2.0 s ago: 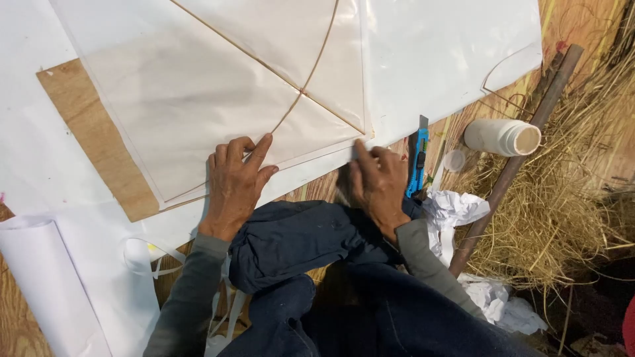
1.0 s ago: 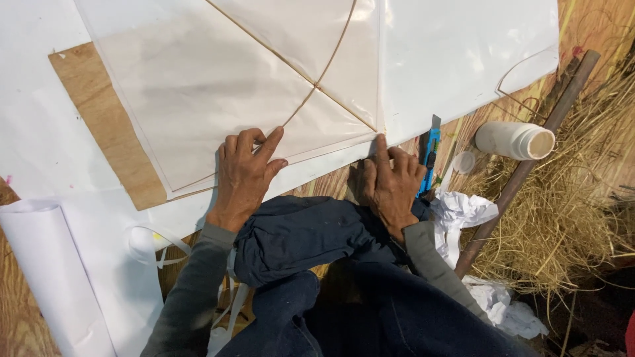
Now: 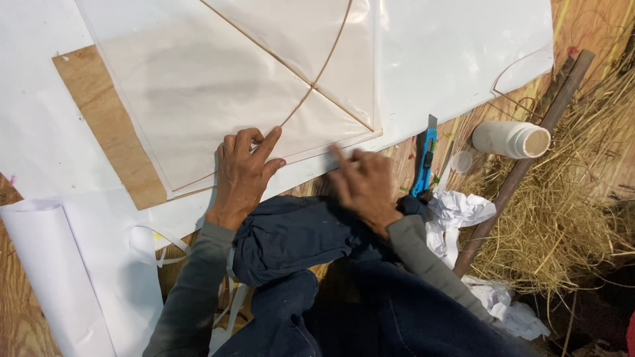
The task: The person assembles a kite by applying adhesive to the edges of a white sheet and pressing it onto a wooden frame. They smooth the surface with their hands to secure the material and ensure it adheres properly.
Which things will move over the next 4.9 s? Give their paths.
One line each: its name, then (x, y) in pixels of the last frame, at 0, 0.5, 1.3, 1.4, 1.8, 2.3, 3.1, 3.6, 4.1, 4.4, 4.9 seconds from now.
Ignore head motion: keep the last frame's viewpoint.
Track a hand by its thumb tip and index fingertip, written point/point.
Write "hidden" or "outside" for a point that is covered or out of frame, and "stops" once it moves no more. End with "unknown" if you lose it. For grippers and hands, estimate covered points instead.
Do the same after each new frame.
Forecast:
left hand: (283, 159)/(279, 130) (283, 159)/(279, 131) (257, 163)/(260, 140) (249, 166)/(252, 149) (238, 174)/(241, 158) (236, 177)/(236, 162) (234, 171)/(237, 157) stops
right hand: (329, 173)/(330, 145) (326, 175)/(323, 150) (504, 146)/(526, 145) (491, 145)/(514, 149) (494, 146)/(545, 129) (467, 189)/(476, 148) (317, 171)/(318, 143) (320, 170)/(321, 143) (310, 171)/(314, 143) (291, 180)/(293, 153) (324, 167)/(324, 140)

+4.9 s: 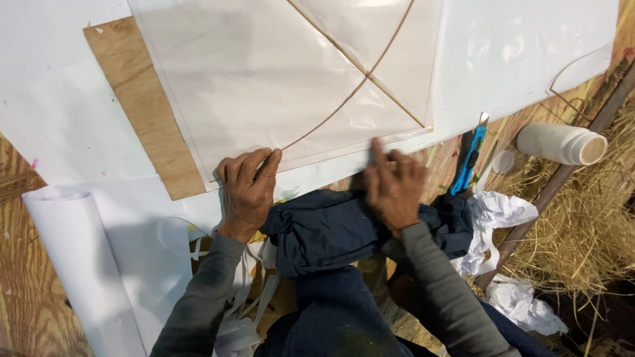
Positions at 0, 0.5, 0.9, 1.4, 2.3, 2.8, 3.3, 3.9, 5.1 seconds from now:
left hand: (274, 165)/(281, 151) (276, 165)/(280, 154) (266, 171)/(271, 158) (242, 192)/(236, 174) (240, 191)/(234, 172) stops
right hand: (369, 166)/(373, 138) (592, 146)/(605, 155) (564, 143)/(572, 159) (544, 145)/(603, 129) (499, 156)/(510, 152) (295, 194)/(287, 173) (300, 188)/(298, 161) (294, 193)/(291, 166) (291, 196)/(293, 164)

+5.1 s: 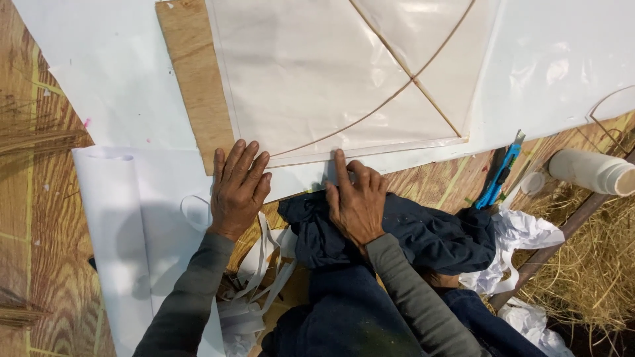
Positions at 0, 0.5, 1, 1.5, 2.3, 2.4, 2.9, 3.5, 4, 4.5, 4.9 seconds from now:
left hand: (270, 173)/(270, 153) (271, 173)/(271, 153) (272, 173)/(270, 154) (271, 173)/(271, 154) (272, 175)/(271, 157) (272, 177)/(270, 157) (244, 157)/(242, 135) (252, 150)/(218, 102) (249, 151)/(219, 105) stops
right hand: (322, 185)/(329, 155) (310, 192)/(312, 162) (413, 170)/(427, 143) (355, 183)/(360, 156) (620, 170)/outside outside (573, 177)/(606, 175) (505, 169)/(520, 168) (282, 179)/(247, 166) (278, 178)/(249, 164) (287, 181)/(270, 172)

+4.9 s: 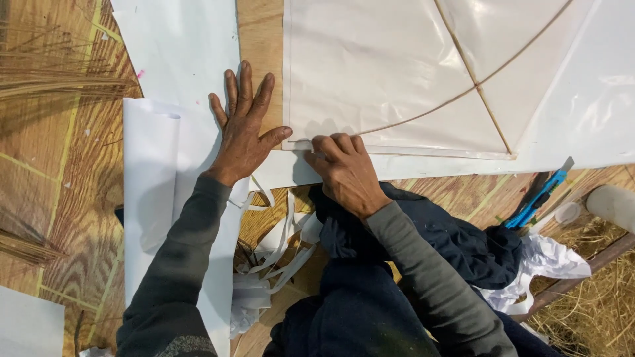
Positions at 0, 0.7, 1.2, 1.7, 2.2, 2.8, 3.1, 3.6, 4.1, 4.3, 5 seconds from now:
right hand: (323, 163)/(309, 151) (337, 163)/(320, 147) (314, 176)/(303, 140) (310, 183)/(300, 140) (332, 174)/(322, 140) (330, 182)/(321, 153) (318, 177)/(304, 147) (293, 179)/(285, 147) (351, 178)/(342, 147) (397, 183)/(393, 156) (370, 180)/(360, 150)

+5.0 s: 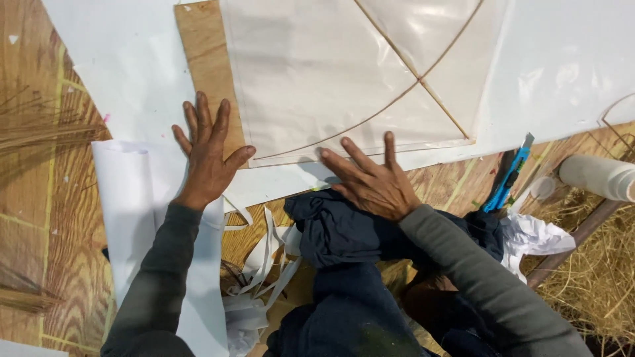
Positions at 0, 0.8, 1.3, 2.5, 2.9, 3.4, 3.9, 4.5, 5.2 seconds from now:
left hand: (255, 145)/(225, 99) (256, 147)/(228, 99) (297, 162)/(283, 119) (398, 148)/(397, 145) (396, 146)/(397, 136) (386, 140)/(395, 133) (386, 140)/(395, 130) (347, 198)/(343, 173) (324, 180)/(293, 145)
right hand: (333, 183)/(318, 156) (384, 180)/(381, 154) (612, 277)/(601, 223) (447, 149)/(495, 114) (469, 135)/(505, 106) (475, 130)/(512, 103) (424, 96)/(445, 56) (395, 149)/(387, 114) (360, 156)/(352, 126)

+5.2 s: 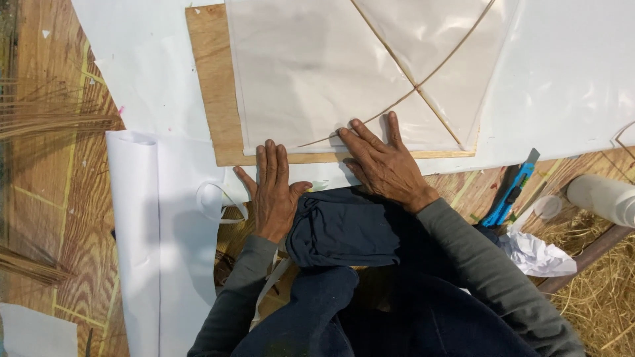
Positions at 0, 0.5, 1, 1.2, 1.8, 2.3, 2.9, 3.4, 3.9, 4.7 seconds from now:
left hand: (313, 183)/(283, 147) (308, 179)/(282, 146) (300, 179)/(271, 145) (300, 180)/(269, 143) (382, 151)/(364, 110) (335, 129)/(311, 85) (275, 112)/(247, 83) (268, 113)/(243, 85) (246, 105)/(209, 83) (226, 103)/(204, 73)
right hand: (346, 161)/(338, 131) (267, 130)/(264, 91) (257, 136)/(251, 92) (307, 124)/(312, 80) (416, 106)/(441, 65) (421, 105)/(446, 65) (332, 116)/(344, 76) (364, 115)/(379, 65) (418, 106)/(440, 57) (427, 107)/(445, 57)

